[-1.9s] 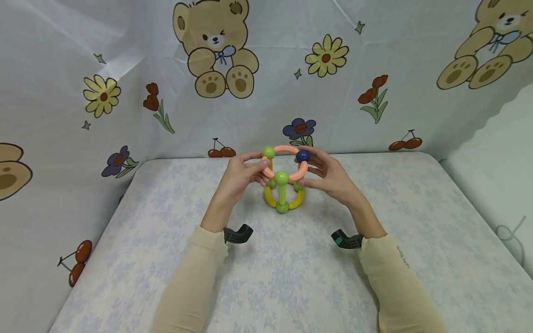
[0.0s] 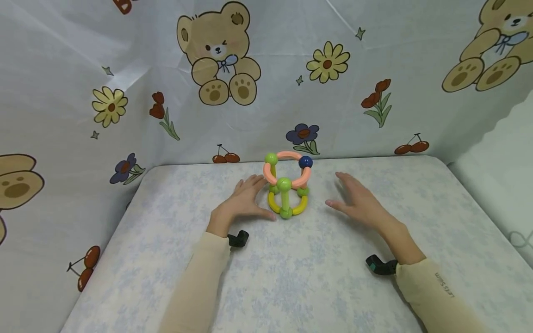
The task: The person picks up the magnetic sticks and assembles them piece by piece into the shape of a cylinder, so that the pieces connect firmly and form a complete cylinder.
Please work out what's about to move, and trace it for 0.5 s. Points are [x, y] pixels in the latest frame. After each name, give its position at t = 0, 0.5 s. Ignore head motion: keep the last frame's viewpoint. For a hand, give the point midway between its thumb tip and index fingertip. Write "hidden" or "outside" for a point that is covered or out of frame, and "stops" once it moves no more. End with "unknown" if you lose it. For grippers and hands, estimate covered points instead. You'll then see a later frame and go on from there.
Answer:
colorful magnetic stick cylinder: [287, 185] [295, 175]
left hand: [276, 196] [286, 190]
right hand: [335, 188] [317, 203]

